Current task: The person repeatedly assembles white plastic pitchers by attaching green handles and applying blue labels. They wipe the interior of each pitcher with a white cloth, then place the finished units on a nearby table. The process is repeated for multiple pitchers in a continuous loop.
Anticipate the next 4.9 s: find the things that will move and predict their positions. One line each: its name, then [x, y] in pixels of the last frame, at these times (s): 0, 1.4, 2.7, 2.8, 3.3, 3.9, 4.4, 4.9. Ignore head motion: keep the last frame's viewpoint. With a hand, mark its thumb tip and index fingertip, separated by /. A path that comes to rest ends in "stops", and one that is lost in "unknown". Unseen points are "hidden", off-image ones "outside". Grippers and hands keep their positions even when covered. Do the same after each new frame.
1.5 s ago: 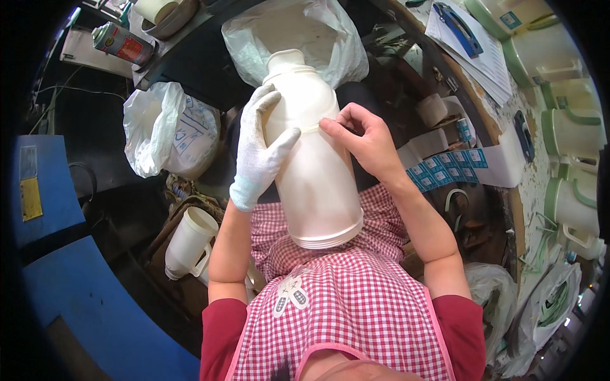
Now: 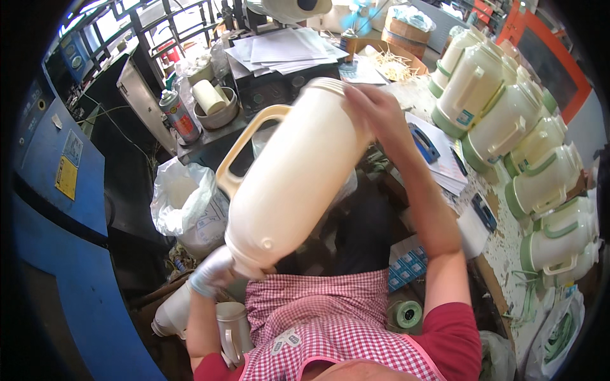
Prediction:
white plastic pitcher: [291, 176] [291, 14] hidden hidden hidden hidden hidden hidden
white plastic pitcher: [286, 10] [319, 178] [308, 237] [314, 245] [317, 255] [297, 253] [342, 255] [297, 260]
green plastic handle: hidden hidden [518, 306] [513, 299] [361, 155] [295, 185] [316, 189] [304, 118]
left hand: [249, 248]/[263, 242] [281, 60]/[288, 41] [289, 170]/[293, 152] [288, 190]/[298, 169] [265, 170]/[307, 179] [246, 214]/[265, 206] [301, 219]/[308, 212] [236, 187]/[277, 194]
right hand: [346, 91]/[346, 98] [309, 114]/[316, 88] [523, 315]/[516, 319] [532, 313]/[530, 309] [404, 202]/[388, 192] [336, 182]/[314, 191] [369, 188]/[346, 192] [318, 184]/[304, 172]

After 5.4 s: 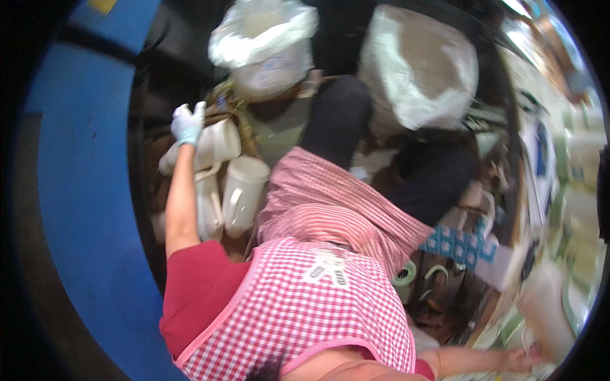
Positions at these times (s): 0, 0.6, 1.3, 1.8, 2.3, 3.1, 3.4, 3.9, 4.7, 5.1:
white plastic pitcher: [551, 310] [569, 274] stops
white plastic pitcher: [208, 146] [218, 115] [400, 193] [304, 80] [296, 42] [364, 116] [360, 120] [357, 117] [405, 134] [372, 126]
translucent white ring: hidden hidden hidden hidden hidden [484, 196] [515, 142] [412, 144] hidden hidden
left hand: [204, 100]/[185, 106] [161, 121]/[168, 111] [476, 123]/[477, 119] [126, 109]/outside [288, 56]/[241, 4] [384, 161]/[402, 89] [382, 163]/[398, 91] [378, 170]/[412, 96] [387, 173]/[415, 113] [368, 88]/[376, 44]
right hand: [553, 305]/[549, 303] [536, 223]/[532, 205] [459, 175]/[474, 155] unknown

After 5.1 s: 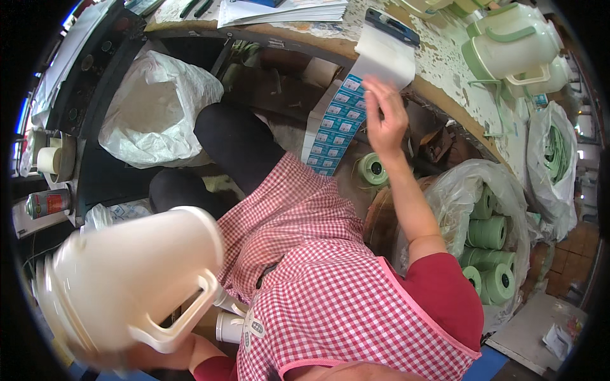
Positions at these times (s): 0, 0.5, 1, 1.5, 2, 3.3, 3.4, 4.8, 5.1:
white plastic pitcher: [129, 281] [205, 204] [217, 209] [202, 215] [207, 212] [206, 197] [207, 198] [196, 199] [202, 194]
blue barcode label: hidden [397, 78] [348, 130] [269, 206] [250, 233] hidden hidden hidden hidden
strip of blue labels: [341, 119] [347, 107] [339, 128] stops
small black tool: hidden hidden hidden hidden hidden outside outside [206, 156] [227, 89]
left hand: [116, 258]/[96, 229] [117, 157]/[122, 151] [143, 165]/[168, 168] [140, 177]/[171, 183] [138, 179]/[165, 187] [136, 144]/[145, 139] [137, 143]/[146, 139] [172, 188]/[149, 169] [159, 188]/[141, 169]
right hand: [360, 93]/[361, 83] [390, 77]/[394, 71] [358, 150]/[366, 155] [266, 203]/[267, 191] [249, 226]/[251, 214] outside outside [189, 162]/[217, 148] [205, 88]/[236, 72]

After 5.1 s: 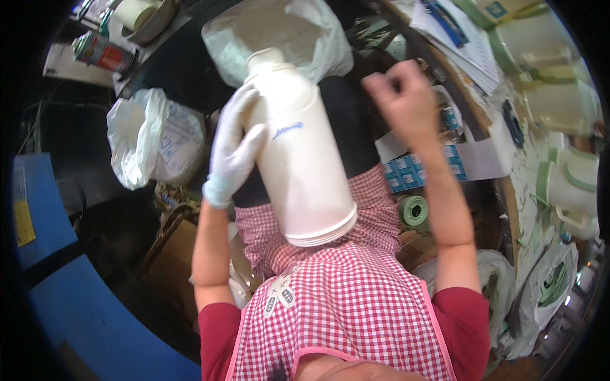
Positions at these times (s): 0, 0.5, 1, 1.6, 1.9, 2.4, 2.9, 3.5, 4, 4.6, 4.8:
white plastic pitcher: hidden hidden hidden [361, 57] [297, 50] [299, 15] [260, 142] [259, 127] [335, 183] [299, 190] [292, 214]
white plastic pitcher: [300, 152] [228, 119] [175, 37] hidden hidden hidden hidden hidden hidden hidden hidden
green round pitcher base: hidden hidden hidden hidden hidden hidden hidden hidden [525, 121] [278, 13] [268, 61]
small black tool: [396, 84] [484, 62] stops
left hand: [258, 118]/[248, 87] [71, 205]/[52, 113] [142, 201]/[202, 146] unknown
right hand: [376, 67]/[404, 74] [403, 77]/[376, 100] unknown

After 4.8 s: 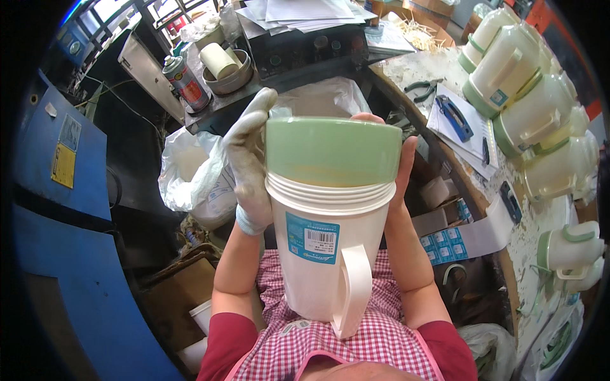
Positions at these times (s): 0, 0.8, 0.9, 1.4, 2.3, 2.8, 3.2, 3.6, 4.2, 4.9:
white plastic pitcher: [327, 248] [327, 243] [325, 249] [323, 239] [334, 249] [366, 231] [270, 184] [301, 234] [327, 273] [351, 255]
green plastic handle: [531, 303] [531, 303] [531, 303] [531, 303] [531, 303] [531, 303] [535, 296] [527, 227] [362, 144] [306, 163]
green round pitcher base: [332, 150] [315, 177] [319, 178] [319, 153] [335, 161] [404, 156] [348, 221] hidden hidden hidden
left hand: [252, 170]/[255, 107] [312, 213]/[281, 151] [311, 205]/[288, 152] [279, 132]/[288, 137] [282, 133]/[300, 144] [335, 251]/[343, 237] [245, 147]/[264, 147] [279, 174]/[305, 180] [304, 186]/[330, 204] [313, 205]/[333, 214]
right hand: [416, 136]/[355, 124] [325, 216]/[345, 151] [323, 208]/[347, 152] [343, 142]/[349, 136] [343, 196]/[352, 143] [417, 192]/[434, 160] [538, 303]/[534, 302] [540, 218]/[505, 214] [416, 166]/[393, 209] [418, 166]/[412, 202]

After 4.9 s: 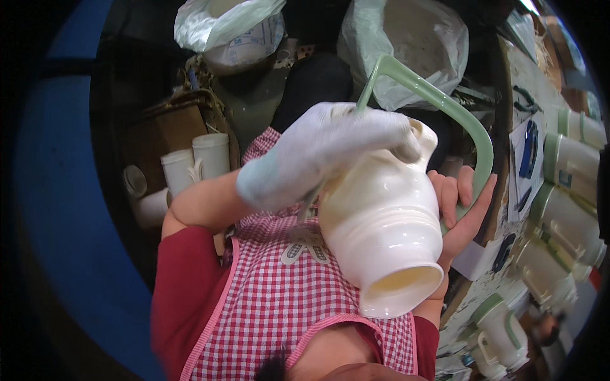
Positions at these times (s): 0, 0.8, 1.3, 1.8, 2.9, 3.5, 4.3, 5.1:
white plastic pitcher: [381, 214] [348, 121] [550, 240] [556, 263] hidden hidden hidden hidden
white plastic pitcher: [179, 171] [190, 175] [191, 176] [202, 166] [363, 109] [370, 123] [360, 121] [367, 119]
blue barcode label: hidden hidden hidden hidden [429, 247] [429, 253] [365, 175] [357, 169]
strip of blue labels: [434, 231] [434, 231] [434, 231] [434, 231] [417, 238] [420, 240] [432, 235] [432, 235]
left hand: [393, 144]/[398, 163] [322, 8]/outside [212, 141]/[208, 118] [209, 145]/[209, 135] [295, 144]/[311, 152] [329, 87]/[348, 76] [336, 162]/[354, 140] [336, 160]/[351, 133]
right hand: [493, 176]/[465, 203] [438, 88]/[428, 71] [544, 266]/[550, 274] [547, 265]/[553, 277] [428, 254]/[432, 259] [430, 263]/[433, 267] [374, 176]/[386, 164] [394, 175]/[390, 161]

